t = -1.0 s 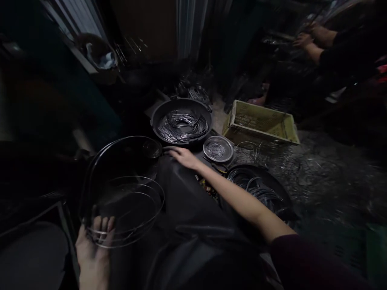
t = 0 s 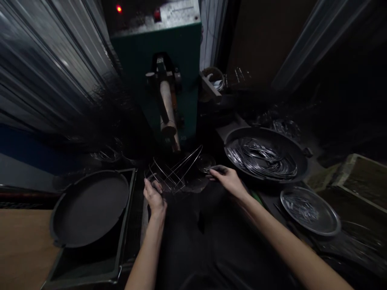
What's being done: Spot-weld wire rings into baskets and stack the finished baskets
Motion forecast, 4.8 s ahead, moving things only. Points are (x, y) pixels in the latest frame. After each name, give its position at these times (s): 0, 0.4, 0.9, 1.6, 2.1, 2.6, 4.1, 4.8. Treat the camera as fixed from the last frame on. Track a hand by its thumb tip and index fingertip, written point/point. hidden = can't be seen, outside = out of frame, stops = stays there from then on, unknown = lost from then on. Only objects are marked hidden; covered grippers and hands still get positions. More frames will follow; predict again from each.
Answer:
round wire basket with handle: (171, 172) (162, 170) (159, 170) (161, 172) (156, 171) (171, 181) (164, 176) (160, 172)
left hand: (146, 178)/(157, 180) (138, 176)/(148, 175) (137, 169)/(147, 169) (136, 166)/(145, 165) (133, 166)/(142, 167) unknown
right hand: (208, 168)/(211, 169) (182, 159)/(185, 160) (176, 158)/(181, 159) (181, 156)/(183, 159) (169, 176)/(171, 178) (178, 187)/(179, 190) (270, 183)/(270, 183) (178, 159)/(181, 160)

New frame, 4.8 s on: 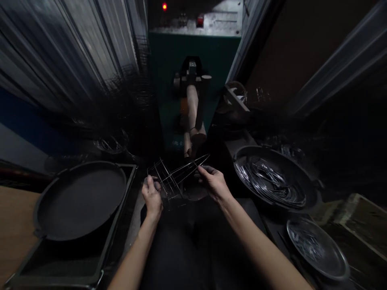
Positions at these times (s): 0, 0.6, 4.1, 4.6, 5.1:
left hand: (150, 175)/(156, 180) (150, 169)/(156, 175) (111, 232)/(110, 231) (55, 282)/(41, 289) (165, 239)/(168, 240)

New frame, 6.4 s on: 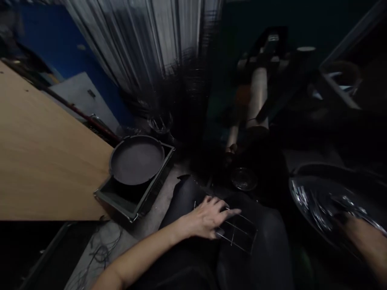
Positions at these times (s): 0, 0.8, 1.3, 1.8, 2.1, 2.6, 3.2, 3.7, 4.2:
round wire basket: (233, 230) (221, 240) (234, 252) (235, 230) (235, 204) (236, 178) (238, 177) (235, 174) (234, 171)
curved handle wire: hidden hidden (252, 211) (246, 191) (253, 170) (247, 157) (242, 156) (241, 156) hidden
left hand: (221, 237)/(239, 211) (380, 275)/(384, 260) (261, 171)/(270, 181) (223, 235)/(224, 202) (229, 205)/(224, 178) (232, 181)/(226, 155) (236, 177)/(225, 150) (231, 172)/(223, 147) (230, 169)/(223, 143)

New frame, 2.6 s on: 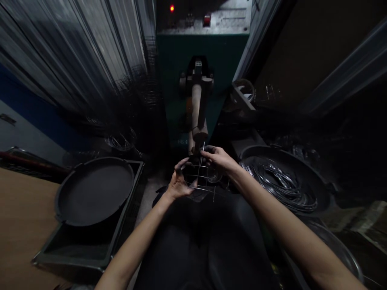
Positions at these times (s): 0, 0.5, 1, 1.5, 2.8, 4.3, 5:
round wire basket: (201, 176) (203, 174) (201, 172) (201, 170) (187, 173) (193, 173) (192, 173)
curved handle wire: hidden hidden hidden hidden hidden (226, 136) (195, 157)
left hand: (197, 180)/(186, 159) (199, 175)/(184, 155) (195, 172)/(182, 152) (194, 170)/(182, 149) unknown
right hand: (197, 152)/(201, 152) (194, 148)/(197, 148) (193, 147)/(196, 146) (193, 146)/(199, 146) (290, 196)/(293, 197) (221, 147)/(216, 151) (196, 139)/(200, 144)

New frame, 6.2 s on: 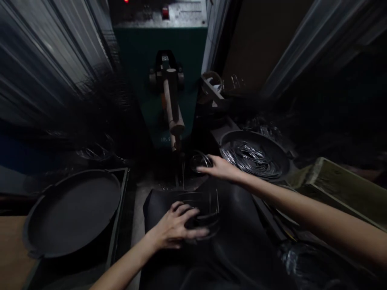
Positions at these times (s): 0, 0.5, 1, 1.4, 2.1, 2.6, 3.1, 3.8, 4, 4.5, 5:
round wire basket: (198, 209) (192, 220) (200, 213) (205, 213) (194, 183) (187, 167) (187, 164) (183, 165) (180, 165) stops
left hand: (186, 228)/(197, 215) (204, 187)/(208, 185) (199, 167)/(198, 177) (204, 192)/(203, 188) (185, 185)/(178, 171) (177, 167)/(167, 154) (174, 163)/(164, 148) (169, 162)/(164, 154) (167, 163)/(161, 154) (165, 162)/(159, 154) unknown
right hand: (198, 166)/(202, 165) (195, 160)/(187, 156) (205, 163)/(198, 151) (203, 202)/(203, 205) (187, 155)/(192, 157) (179, 138)/(184, 139) (176, 137)/(181, 137) (180, 136)/(185, 136) (176, 136)/(183, 136) (175, 136)/(181, 137) (178, 132)/(182, 133)

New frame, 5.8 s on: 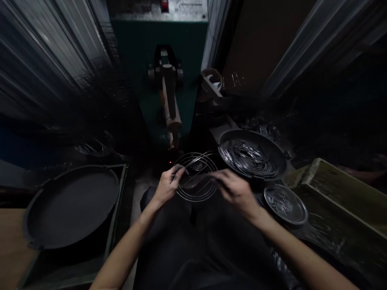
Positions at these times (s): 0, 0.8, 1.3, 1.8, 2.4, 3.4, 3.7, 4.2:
round wire basket: (196, 177) (198, 248) (191, 267) (196, 254) (194, 246) (189, 216) (193, 216) (189, 216)
left hand: (186, 170)/(189, 176) (171, 177)/(177, 171) (173, 188)/(181, 180) (176, 186)/(181, 180) (171, 167)/(175, 164) (168, 152)/(168, 151) (165, 153)/(164, 155) (164, 153)/(164, 154)
right hand: (208, 181)/(199, 176) (198, 174)/(188, 167) (206, 195)/(205, 197) (203, 187)/(199, 182) (197, 168)/(184, 158) (193, 153)/(184, 145) (189, 150)/(186, 146) (186, 149)/(186, 148)

